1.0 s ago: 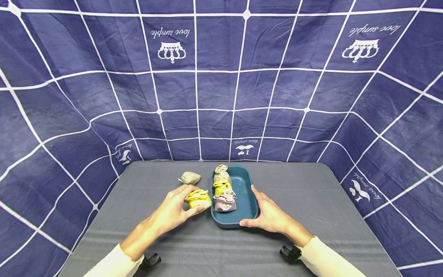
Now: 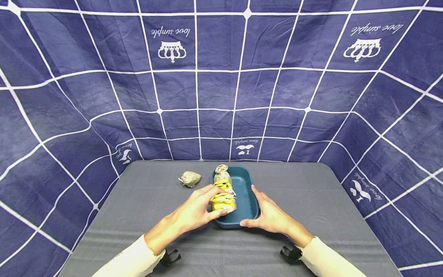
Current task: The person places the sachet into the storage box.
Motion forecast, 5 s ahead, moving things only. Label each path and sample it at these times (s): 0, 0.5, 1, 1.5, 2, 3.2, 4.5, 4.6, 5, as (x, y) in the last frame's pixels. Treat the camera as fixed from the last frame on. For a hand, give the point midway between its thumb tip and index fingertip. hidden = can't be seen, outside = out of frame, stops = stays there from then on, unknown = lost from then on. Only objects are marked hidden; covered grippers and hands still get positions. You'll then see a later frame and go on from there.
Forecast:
yellow sachet: (224, 202) (229, 208) (229, 211) stops
left hand: (224, 206) (231, 210) (231, 214) (228, 214) (224, 208) (191, 183) (188, 182) stops

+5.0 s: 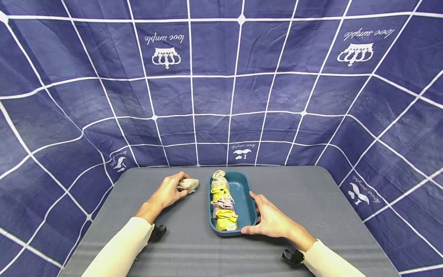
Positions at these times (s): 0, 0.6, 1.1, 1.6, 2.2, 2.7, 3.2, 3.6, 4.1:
beige sachet: (189, 185) (191, 181) (196, 176) (210, 171) (225, 170) (234, 169) (236, 174) (237, 177) (239, 187)
left hand: (185, 187) (188, 183) (193, 177) (206, 172) (223, 172) (233, 170) (234, 175) stops

